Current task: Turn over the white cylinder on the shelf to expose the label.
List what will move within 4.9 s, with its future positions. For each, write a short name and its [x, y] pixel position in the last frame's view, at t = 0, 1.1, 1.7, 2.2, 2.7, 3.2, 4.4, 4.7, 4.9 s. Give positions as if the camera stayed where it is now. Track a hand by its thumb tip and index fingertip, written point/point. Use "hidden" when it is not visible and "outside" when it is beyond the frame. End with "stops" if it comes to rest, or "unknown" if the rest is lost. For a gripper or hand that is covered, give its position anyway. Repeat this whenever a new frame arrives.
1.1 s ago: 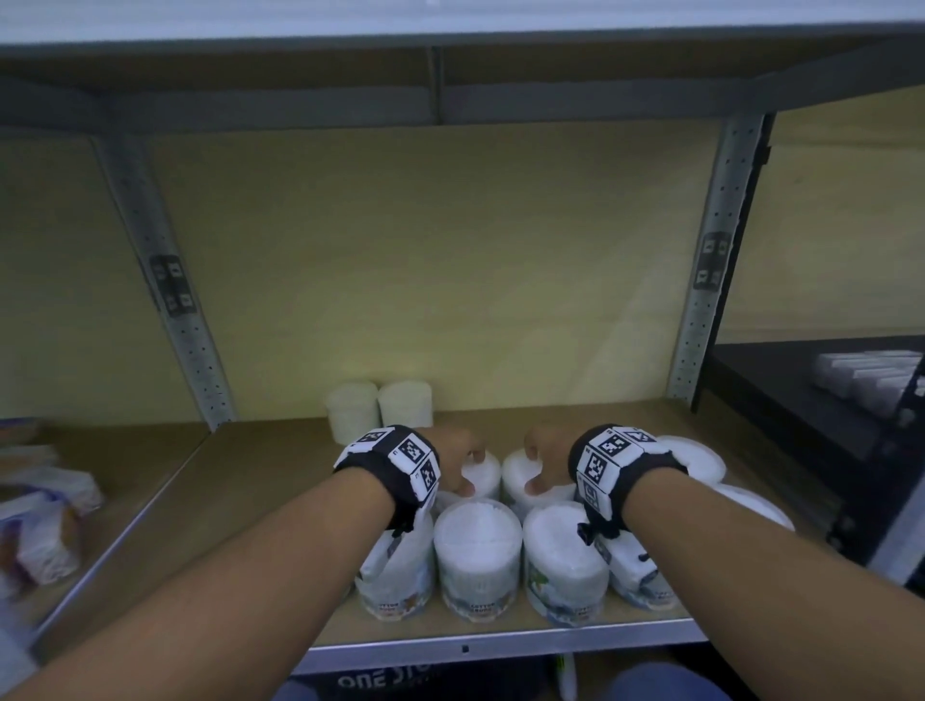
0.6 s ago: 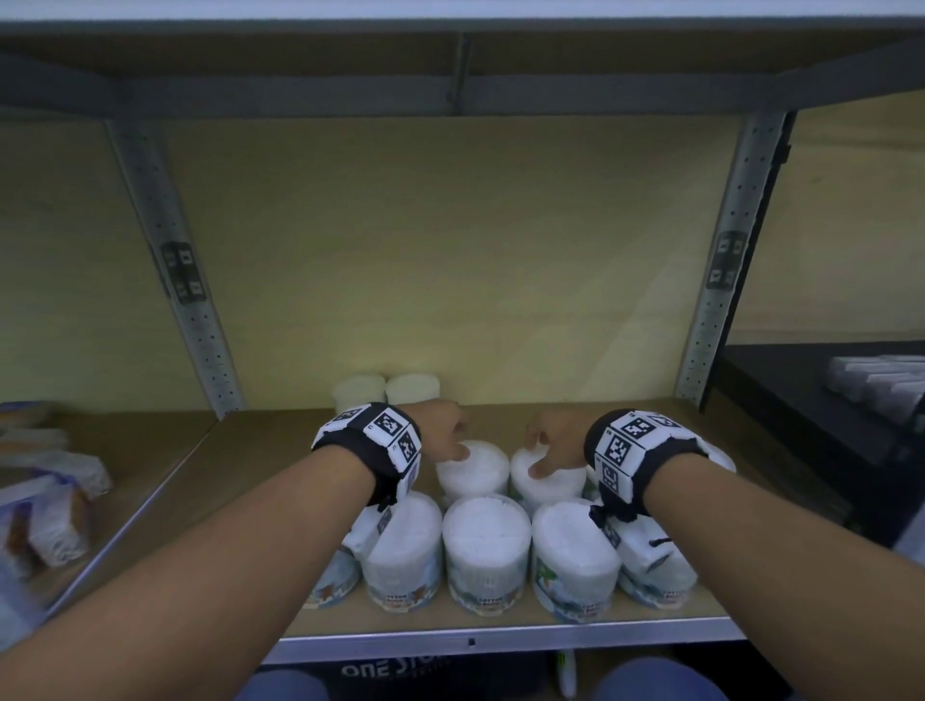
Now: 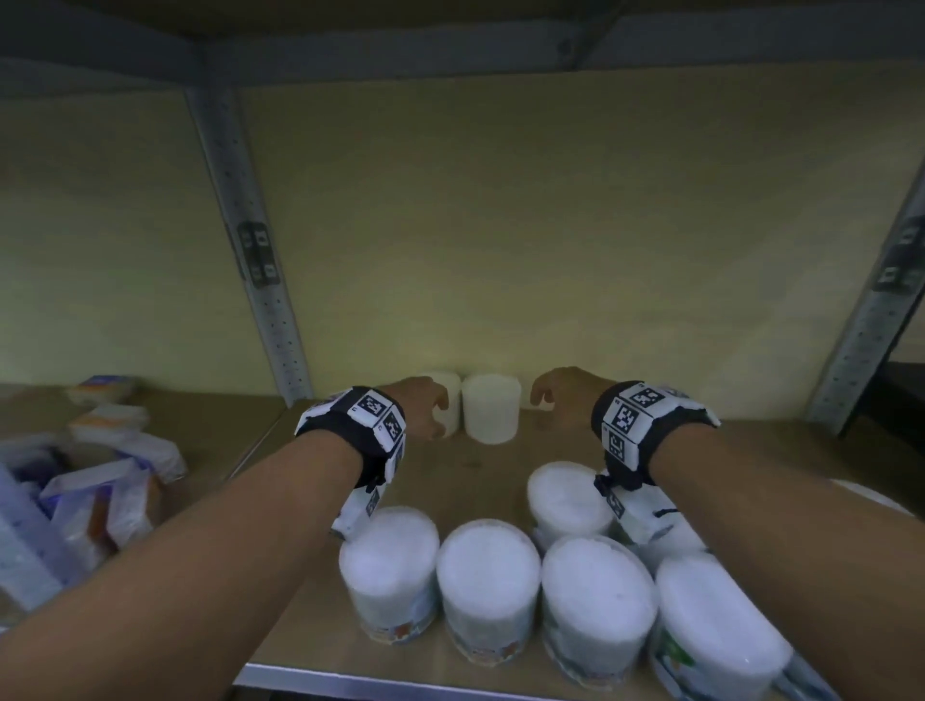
white cylindrical cotton swab tub: [445, 403] [428, 405] stops
left hand: [444, 427]/[445, 399] [430, 391]/[430, 376] [430, 394]/[439, 371] stops
right hand: [537, 419]/[534, 401] [477, 395]/[485, 378] [494, 393]/[481, 378] [480, 392]/[491, 371] [476, 387]/[490, 369] [495, 396]/[483, 372] [476, 395]/[495, 375] [490, 397]/[483, 376] [493, 397]/[482, 376]

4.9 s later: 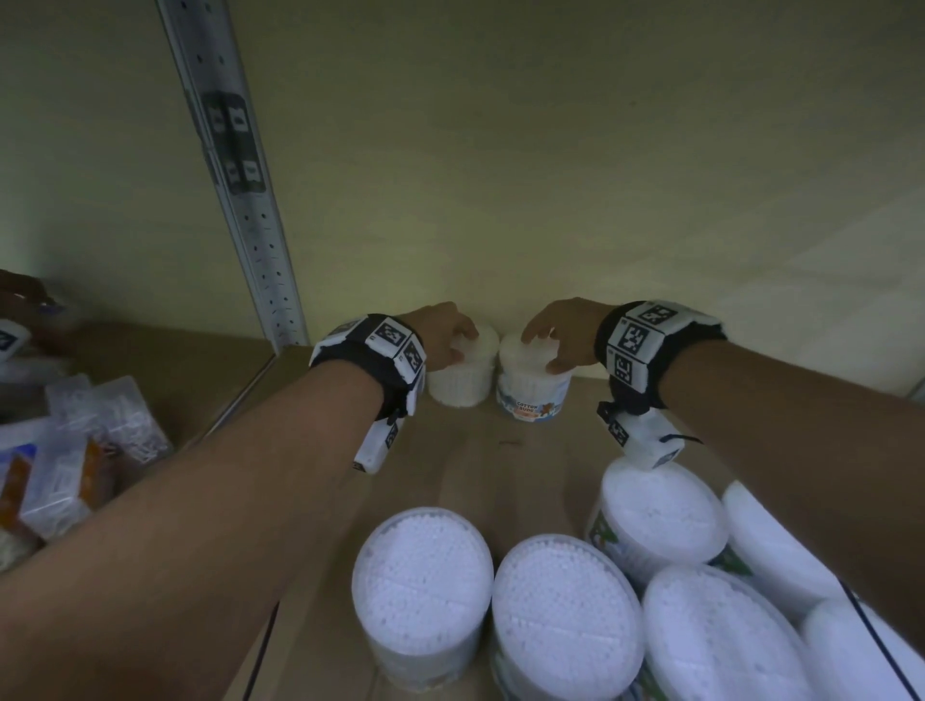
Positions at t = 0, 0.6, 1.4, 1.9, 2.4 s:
left hand: [460, 353]/[470, 330] [455, 357]/[471, 333] [481, 350]/[473, 328] [484, 341]/[462, 321] [464, 345]/[484, 324]

